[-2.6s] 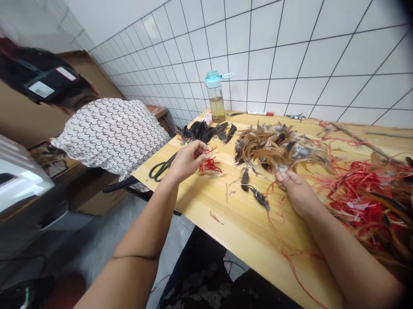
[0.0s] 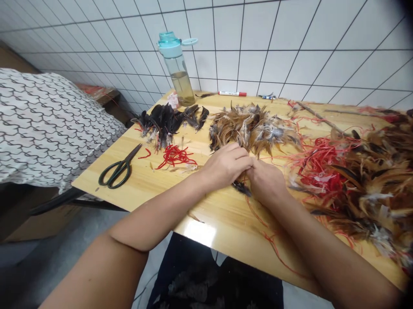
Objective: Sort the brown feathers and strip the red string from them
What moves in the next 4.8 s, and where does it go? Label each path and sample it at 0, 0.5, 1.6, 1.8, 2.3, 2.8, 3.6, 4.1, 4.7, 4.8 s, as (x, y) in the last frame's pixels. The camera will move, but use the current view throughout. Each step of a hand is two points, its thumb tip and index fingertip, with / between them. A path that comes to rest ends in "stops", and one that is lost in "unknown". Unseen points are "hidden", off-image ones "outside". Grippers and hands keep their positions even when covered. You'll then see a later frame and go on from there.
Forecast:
brown feather bundle: hidden (239, 151) (252, 145) (258, 141) (243, 149) (245, 150) (242, 149) (252, 144) (248, 147) (247, 147)
short red string: hidden hidden (236, 138) (232, 152) hidden hidden (251, 160) stops
left hand: (249, 165)/(248, 168) (245, 164)/(246, 164) (221, 140)/(221, 144) (226, 147)/(226, 151) (243, 157)/(241, 155) (248, 167)/(246, 171) (246, 162)/(245, 162) (252, 165)/(248, 168) (248, 165)/(250, 163) (246, 165)/(250, 163)
right hand: (249, 171)/(246, 174) (252, 162)/(254, 173) (257, 159)/(258, 167) (261, 156)/(261, 154) (250, 159)/(255, 170) (259, 163)/(254, 167) (249, 161)/(250, 168) (247, 167)/(253, 168) (245, 171)/(249, 170) (245, 170)/(248, 169)

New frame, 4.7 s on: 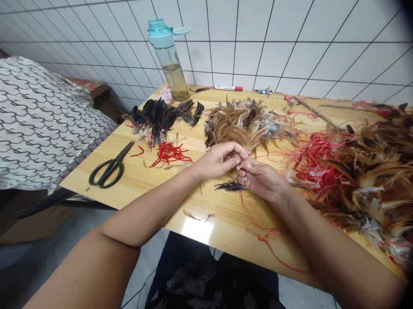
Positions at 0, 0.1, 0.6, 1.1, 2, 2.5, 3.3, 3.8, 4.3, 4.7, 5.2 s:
brown feather bundle: (244, 142) (243, 143) (243, 141) (243, 141) (244, 142) (244, 142) (247, 146) (241, 149) (235, 152) (253, 140) (226, 177)
short red string: (248, 156) (248, 156) (247, 157) (246, 157) (251, 162) (254, 160) (253, 156) (240, 168) (242, 171) (251, 157) (237, 162)
left hand: (244, 161)/(246, 159) (242, 161)/(246, 160) (240, 159)/(244, 162) (243, 160)/(242, 163) (246, 167)/(245, 158) (244, 161)/(245, 159) (243, 158)/(246, 157) (237, 155)/(236, 152) unknown
right hand: (241, 167)/(245, 166) (241, 167)/(244, 165) (240, 167)/(245, 166) (239, 167)/(243, 166) (237, 161)/(241, 163) (243, 158)/(245, 169) (246, 160)/(245, 166) unknown

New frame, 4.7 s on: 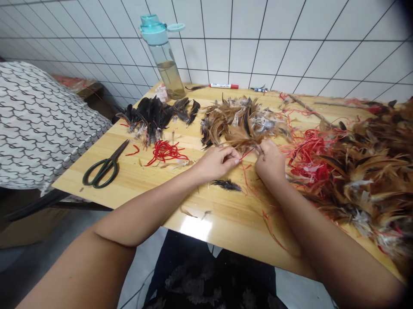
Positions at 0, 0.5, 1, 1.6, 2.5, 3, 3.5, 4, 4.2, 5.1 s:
brown feather bundle: (248, 137) (223, 174) (238, 143) (228, 145) (240, 139) (237, 137) (238, 141) (241, 142) (242, 143) (243, 139)
short red string: (247, 154) (233, 159) (247, 156) (239, 157) (239, 156) (245, 158) (243, 161) (239, 166) (241, 161) (240, 155)
left hand: (239, 161)/(239, 162) (233, 147)/(232, 151) (244, 164)/(243, 168) unknown
right hand: (260, 152)/(255, 156) (241, 168)/(234, 172) (252, 156)/(247, 160) (238, 159)/(239, 167) (238, 161)/(242, 161) (236, 162)/(240, 163) (232, 164)/(236, 163) (236, 170)/(233, 175) (234, 170)/(234, 177) (233, 162)/(238, 161)

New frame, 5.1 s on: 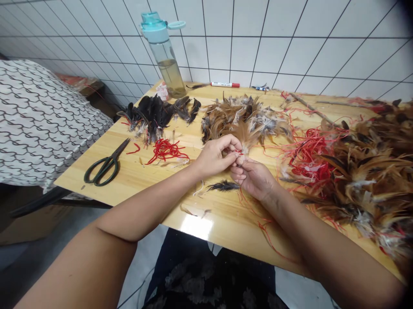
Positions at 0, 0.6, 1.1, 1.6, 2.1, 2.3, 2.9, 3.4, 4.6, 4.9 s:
left hand: (237, 156)/(240, 151) (237, 156)/(241, 156) (237, 151)/(244, 153) (229, 150)/(236, 152) (235, 155)/(239, 157) (236, 156)/(239, 157) (237, 157)/(236, 148) (235, 154)/(239, 155) (237, 158)/(237, 157) (237, 159)/(237, 158)
right hand: (233, 160)/(238, 159) (235, 158)/(241, 159) (235, 155)/(237, 161) (246, 150)/(247, 150) (241, 157)/(236, 156) (241, 158)/(237, 157) (242, 156)/(236, 154) (242, 156)/(238, 155) (245, 158)/(243, 157) (246, 158)/(244, 158)

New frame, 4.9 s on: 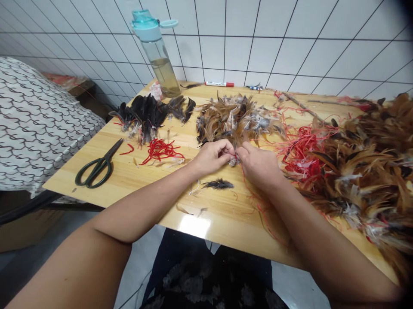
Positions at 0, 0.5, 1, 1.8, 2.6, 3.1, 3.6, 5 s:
left hand: (232, 157)/(232, 156) (234, 159)/(231, 159) (233, 161)/(230, 161) (233, 153)/(230, 150) (231, 153)/(230, 152) (230, 155)/(230, 152) (232, 158)/(232, 158) (234, 168)/(231, 168)
right hand: (241, 156)/(239, 156) (244, 155)/(238, 157) (249, 151)/(238, 154) (239, 154)/(237, 155) (238, 158)/(234, 157) (237, 158)/(236, 158) (239, 162)/(240, 161) (246, 158)/(244, 159)

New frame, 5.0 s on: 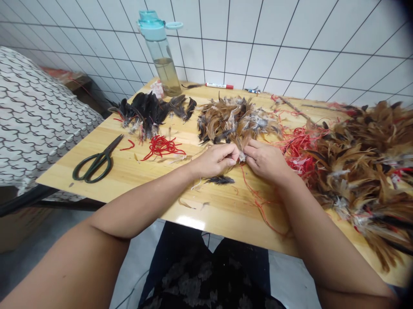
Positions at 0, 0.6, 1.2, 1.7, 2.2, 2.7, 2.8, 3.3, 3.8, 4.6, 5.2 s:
brown feather bundle: (244, 142) (242, 140) (226, 139) (240, 131) (346, 121) (397, 176) (406, 185) (402, 189) hidden hidden hidden
short red string: (241, 154) (239, 152) (237, 149) (248, 144) (359, 145) outside outside hidden hidden hidden hidden
long thin red string: (257, 201) (257, 201) (257, 201) (256, 204) (266, 214) (266, 216) (265, 217) (264, 216) (263, 213) (256, 196) (240, 158)
left hand: (236, 163)/(233, 163) (240, 147)/(239, 156) (237, 148)/(235, 144) (237, 148)/(236, 146) (236, 152)/(235, 150) (233, 158)/(233, 152) (233, 160)/(232, 152) (232, 161)/(231, 154) (230, 155)/(230, 151) (241, 179)/(240, 182) (206, 131)/(212, 129)
right hand: (246, 154)/(244, 157) (244, 155)/(243, 156) (234, 153)/(232, 155) (245, 145)/(244, 151) (348, 149)/(343, 157) unknown

